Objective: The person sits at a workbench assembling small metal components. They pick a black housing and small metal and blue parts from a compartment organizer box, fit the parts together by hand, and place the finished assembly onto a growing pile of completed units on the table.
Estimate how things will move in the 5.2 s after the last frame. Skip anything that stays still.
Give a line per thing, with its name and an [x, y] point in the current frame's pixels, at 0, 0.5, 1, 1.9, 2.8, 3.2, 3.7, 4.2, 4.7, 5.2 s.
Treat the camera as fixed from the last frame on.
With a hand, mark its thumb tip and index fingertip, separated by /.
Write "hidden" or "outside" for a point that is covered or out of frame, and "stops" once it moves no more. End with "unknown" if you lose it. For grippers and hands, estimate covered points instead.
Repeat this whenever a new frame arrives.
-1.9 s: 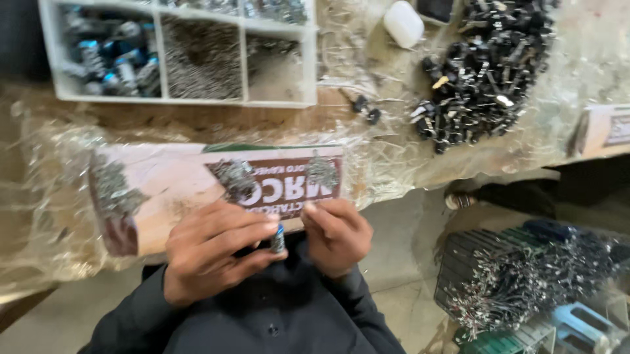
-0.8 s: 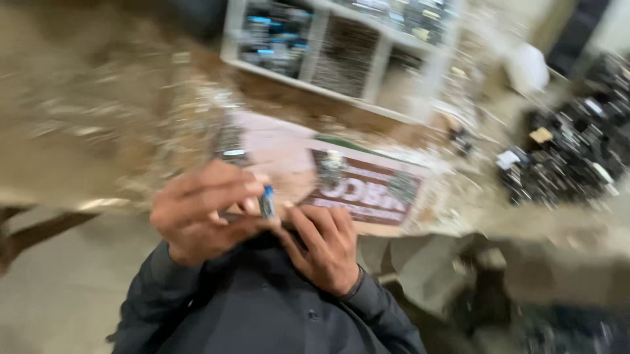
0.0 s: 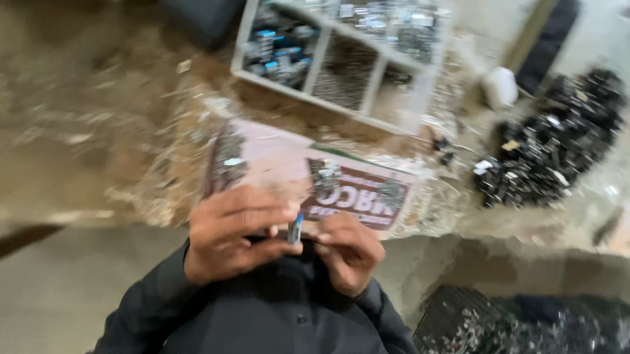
silver lock cylinder with blue cap: [295, 227] [328, 225] [331, 226] [336, 205] [349, 199] hidden hidden hidden hidden hidden
pair of black-headed keys on a ring: [443, 149] [443, 149] [443, 149] [443, 148] [358, 197] hidden hidden hidden hidden hidden
pair of black-headed keys on a ring: hidden hidden hidden hidden hidden hidden hidden [580, 158] [447, 167] [453, 167]
left hand: [293, 241]/[286, 211] [323, 244]/[325, 213] [325, 242]/[332, 212] [325, 211]/[336, 195] [341, 208]/[350, 195] [307, 196]/[291, 169] [299, 191]/[290, 168] [304, 183]/[293, 164] [281, 96]/[293, 78] [331, 88]/[346, 80]
right hand: [317, 243]/[323, 235] [355, 220]/[362, 215] [337, 235]/[341, 231] [434, 150]/[456, 138] [352, 205]/[354, 188] [481, 108]/[493, 77] [527, 125]/[563, 118] [575, 142]/[591, 137] [437, 162]/[444, 153] [403, 190]/[415, 170]

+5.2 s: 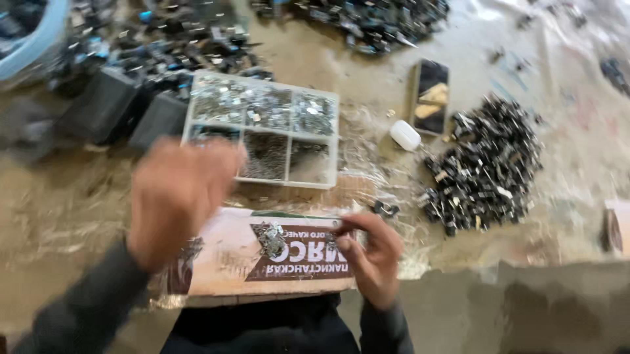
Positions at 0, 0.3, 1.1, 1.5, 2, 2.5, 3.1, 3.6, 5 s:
silver lock cylinder with blue cap: hidden [283, 211] [262, 156] [259, 149] [259, 151] [261, 152] [264, 156] [268, 157] [261, 154]
left hand: [233, 170]/[242, 162] [271, 233]/[276, 213] [262, 170]/[258, 141] [261, 166]/[248, 134] [256, 166]/[250, 137] [259, 167]/[253, 140] [264, 172]/[253, 143] [266, 173]/[257, 145] [261, 171]/[250, 142]
right hand: [339, 236]/[344, 216] [289, 219]/[293, 216] [271, 140]/[274, 139] [272, 148]/[274, 146] [273, 153]/[272, 153] [274, 149]/[275, 152] [274, 152]/[274, 150] [277, 156]/[278, 156] [275, 154]/[272, 152]

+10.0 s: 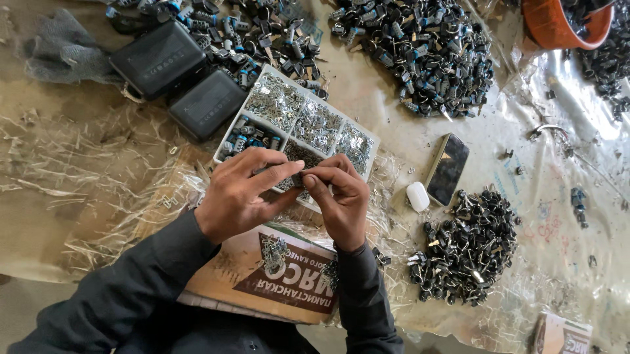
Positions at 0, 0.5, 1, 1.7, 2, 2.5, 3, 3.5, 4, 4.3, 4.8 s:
silver lock cylinder with blue cap: [297, 178] [300, 181] [299, 182] [300, 182] [302, 178] [299, 178] [299, 178] [297, 182] [285, 239] [300, 261] [136, 222]
left hand: [295, 191]/[301, 164] [295, 193]/[302, 166] [296, 193]/[303, 167] [297, 193]/[304, 168] [298, 194]/[304, 165] [296, 189]/[299, 163] [294, 191]/[301, 162] [294, 192]/[298, 167] [287, 252]/[283, 228] [297, 268]/[309, 250] [153, 242]/[110, 202]
right hand: [306, 180]/[305, 174] [310, 179]/[308, 178] [308, 180]/[306, 178] [306, 169]/[308, 157] [316, 165]/[320, 159] [316, 166]/[315, 160] [309, 177]/[306, 175] [319, 168]/[317, 167] [292, 254]/[303, 233] [298, 269]/[308, 255] [202, 313]/[214, 288]

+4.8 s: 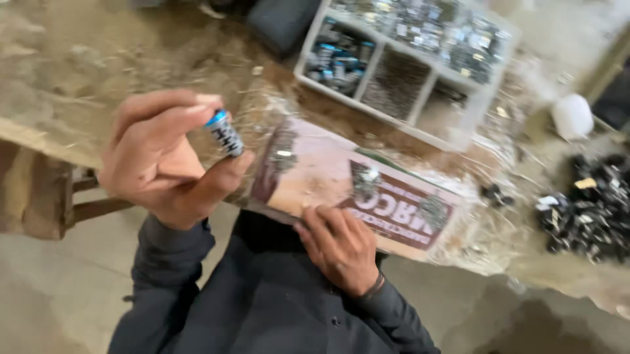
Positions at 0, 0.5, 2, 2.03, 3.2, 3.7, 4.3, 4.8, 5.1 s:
silver lock cylinder with blue cap: [225, 134] [260, 176] [278, 182] [280, 184] [357, 223] [357, 228] [368, 252] [338, 216] [351, 228]
left hand: [244, 157]/[198, 111] [265, 189]/[245, 155] [282, 195]/[263, 163] [285, 198]/[268, 166] [345, 239]/[364, 212] [342, 246]/[366, 225] [357, 259]/[374, 245] [333, 228]/[335, 201] [346, 240]/[353, 213]
right hand: [298, 233]/[308, 210] [308, 230]/[323, 202] [292, 203]/[296, 184] [302, 203]/[307, 185] [367, 224]/[374, 220] [364, 243]/[367, 234] [371, 264]/[379, 253] [342, 241]/[374, 207] [351, 251]/[383, 221]

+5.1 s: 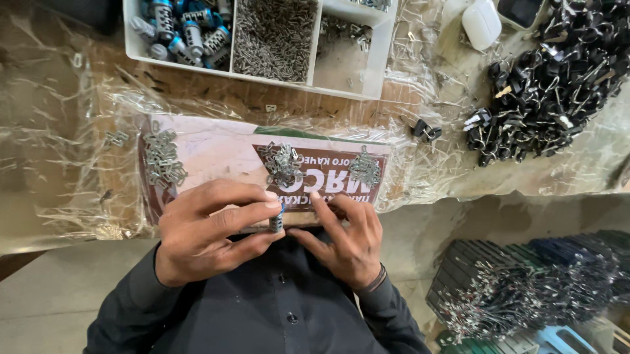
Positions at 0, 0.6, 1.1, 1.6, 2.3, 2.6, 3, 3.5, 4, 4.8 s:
silver lock cylinder with blue cap: [277, 218] [283, 221] [304, 223] [312, 216] [321, 219] [316, 219] [311, 219] [307, 223] [315, 229] [310, 221]
left hand: [277, 231]/[272, 204] [286, 236]/[281, 210] [300, 238]/[298, 211] [301, 229]/[307, 210] [305, 232]/[316, 214] [304, 231]/[315, 210] [299, 233]/[311, 212] [303, 239]/[306, 213] [310, 241]/[315, 218] [306, 232]/[314, 210]
right hand: [294, 229]/[316, 191] [314, 234]/[311, 221] [314, 222]/[324, 216] [314, 222]/[321, 208] [321, 221]/[331, 214] [323, 210]/[331, 212] [320, 219]/[327, 207] [323, 215]/[361, 190] [331, 247]/[338, 240] [316, 226]/[321, 223]

